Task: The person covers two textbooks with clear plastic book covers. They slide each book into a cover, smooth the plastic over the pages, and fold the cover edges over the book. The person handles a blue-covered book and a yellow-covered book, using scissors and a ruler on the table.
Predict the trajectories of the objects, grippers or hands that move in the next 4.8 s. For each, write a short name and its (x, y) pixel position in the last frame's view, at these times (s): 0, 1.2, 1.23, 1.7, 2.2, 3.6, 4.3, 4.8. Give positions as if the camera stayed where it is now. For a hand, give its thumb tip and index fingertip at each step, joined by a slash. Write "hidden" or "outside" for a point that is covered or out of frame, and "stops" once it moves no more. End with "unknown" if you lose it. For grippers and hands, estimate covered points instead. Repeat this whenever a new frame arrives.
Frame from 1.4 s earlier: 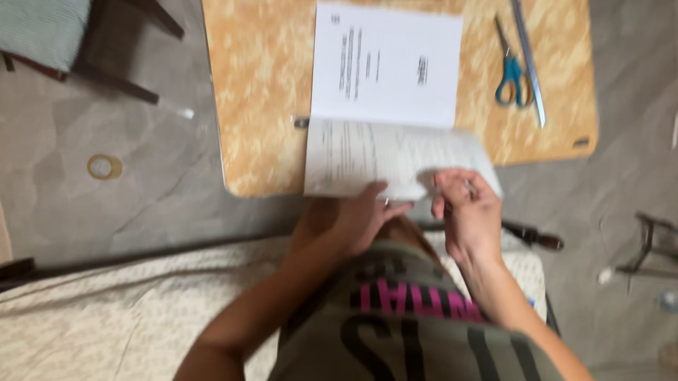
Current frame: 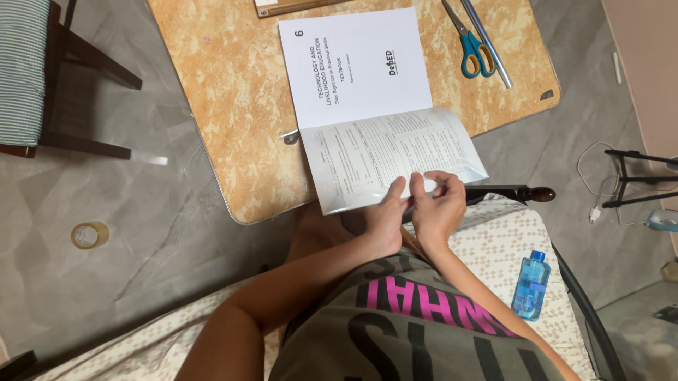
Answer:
blue technology textbook in clear plastic cover: (369, 114) (374, 82) (374, 80) (374, 86) (373, 85) (367, 93) stops
left hand: (400, 182)/(397, 176) (356, 70)/(347, 32) (355, 71)/(345, 33) (342, 68)/(329, 38) (333, 77)/(326, 44) (345, 114)/(319, 78) (346, 87)/(316, 40) (318, 67)/(307, 36)
right hand: (413, 177)/(429, 179) (392, 64)/(402, 28) (392, 64)/(402, 28) (394, 65)/(404, 27) (381, 92)/(389, 50) (377, 94)/(389, 42) (374, 95)/(381, 44) (379, 91)/(385, 39)

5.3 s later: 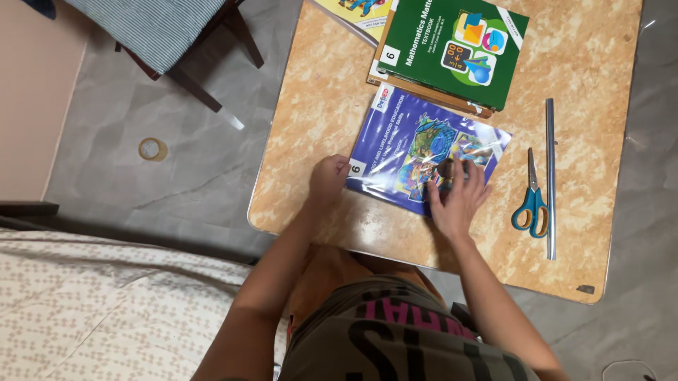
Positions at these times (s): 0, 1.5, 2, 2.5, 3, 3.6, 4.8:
blue technology textbook in clear plastic cover: (424, 151) (416, 176) (419, 167) (427, 163) (420, 169) (435, 177) (491, 78)
yellow physical education textbook in clear plastic cover: (360, 13) (360, 13) (360, 13) (360, 13) (360, 13) (360, 13) outside
book stack topped by green mathematics textbook: (452, 49) (452, 49) (452, 49) (452, 49) (452, 49) (442, 57) (451, 28)
left hand: (347, 163)/(348, 162) (400, 186)/(404, 154) (399, 180)/(398, 141) (397, 158)/(394, 118) (396, 157)/(390, 121) (379, 77)/(361, 63) (365, 61)/(368, 41)
right hand: (429, 185)/(457, 158) (433, 188)/(453, 166) (413, 190)/(436, 163) (432, 174)/(456, 146) (434, 162)/(459, 140) (469, 187)/(463, 172) (488, 125)/(470, 132)

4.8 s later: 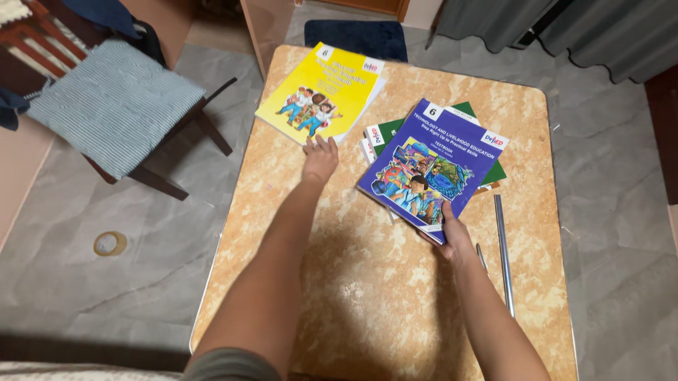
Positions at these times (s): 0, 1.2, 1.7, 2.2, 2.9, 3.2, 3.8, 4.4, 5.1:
yellow physical education textbook in clear plastic cover: (321, 95) (349, 219) (378, 255) (391, 283) (396, 282) (393, 284) (377, 270) (361, 289) (349, 301)
left hand: (328, 152)/(329, 136) (370, 282)/(377, 256) (347, 175)/(347, 167) (371, 204)/(364, 184) (324, 227)/(328, 207) (335, 234)/(338, 209) (337, 160)/(329, 151) (332, 312)/(348, 309) (321, 315)/(333, 314)
right hand: (446, 202)/(432, 208) (377, 213)/(370, 208) (440, 231)/(423, 218) (466, 236)/(471, 211) (351, 240)/(370, 226) (351, 246)/(363, 221) (379, 341)/(363, 326) (384, 337)/(366, 313) (390, 351)/(379, 331)

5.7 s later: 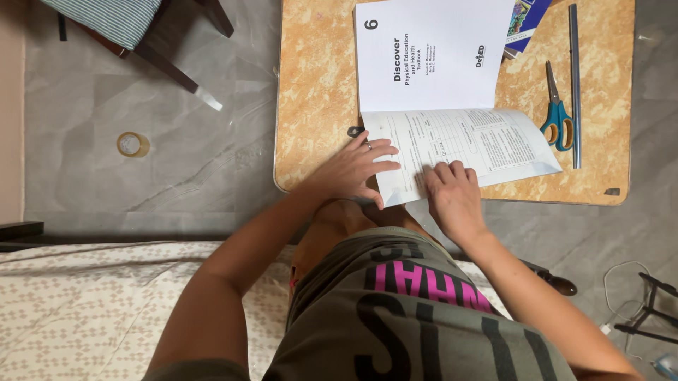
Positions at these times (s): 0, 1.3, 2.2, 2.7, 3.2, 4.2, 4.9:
left hand: (383, 212)/(396, 164) (376, 220)/(409, 174) (379, 218)/(410, 170) (375, 201)/(413, 170) (387, 172)/(419, 166) (376, 186)/(409, 187) (383, 203)/(401, 193)
right hand: (433, 190)/(429, 175) (411, 193)/(423, 197) (414, 190)/(418, 194) (417, 196)/(419, 198) (430, 198)/(441, 185) (418, 213)/(420, 205) (423, 215)/(426, 208)

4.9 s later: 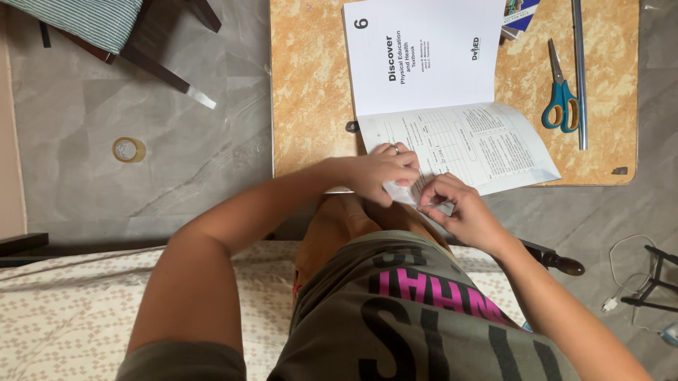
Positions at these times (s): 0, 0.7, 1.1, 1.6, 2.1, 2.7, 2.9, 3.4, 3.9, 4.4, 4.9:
yellow physical education textbook in clear plastic cover: (429, 106) (435, 105) (434, 104) (439, 103) (442, 74) (444, 73) (444, 74) (438, 68) (442, 68) (440, 69) (435, 73)
left hand: (381, 200)/(400, 189) (395, 152)/(395, 153) (384, 167)/(389, 160) (382, 164)/(380, 163) (378, 99)/(377, 97) (414, 94)/outside (408, 80)/outside (361, 103)/(350, 87) (415, 90)/(432, 26) (407, 93)/(436, 7) (401, 95)/(432, 19)
right hand: (423, 211)/(425, 205) (418, 204)/(419, 175) (375, 149)/(378, 124) (380, 121)/(382, 112) (451, 137)/(431, 134) (446, 83)/(441, 78) (446, 77)/(453, 73) (436, 46)/(442, 42) (441, 79)/(439, 88) (444, 72)/(448, 80) (442, 71)/(447, 71)

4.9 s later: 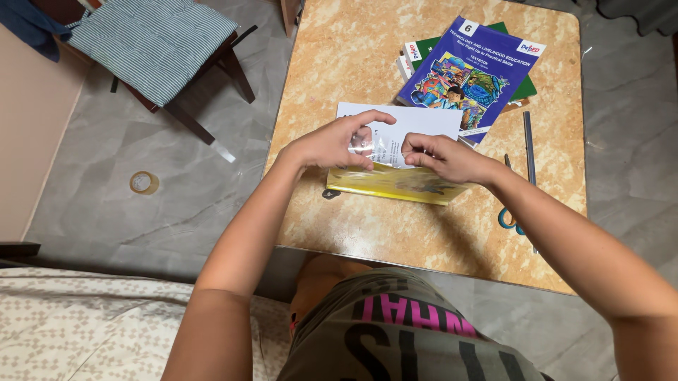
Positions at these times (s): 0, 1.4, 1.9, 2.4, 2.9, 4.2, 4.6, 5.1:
yellow physical education textbook in clear plastic cover: (399, 161) (393, 157) (396, 163) (407, 159) (399, 159) (397, 174) (399, 174) (391, 174)
left hand: (371, 172)/(395, 124) (446, 199)/(422, 189) (441, 196)/(426, 184) (453, 208)/(442, 199) (466, 196)/(448, 189) (456, 268)/(460, 259) (453, 257)/(465, 246) (451, 253)/(460, 245)
right hand: (407, 161)/(413, 162) (447, 181)/(445, 187) (451, 174)/(448, 180) (473, 181)/(469, 179) (459, 216)/(457, 201) (451, 219)/(431, 206) (456, 225)/(437, 210) (443, 228)/(419, 207)

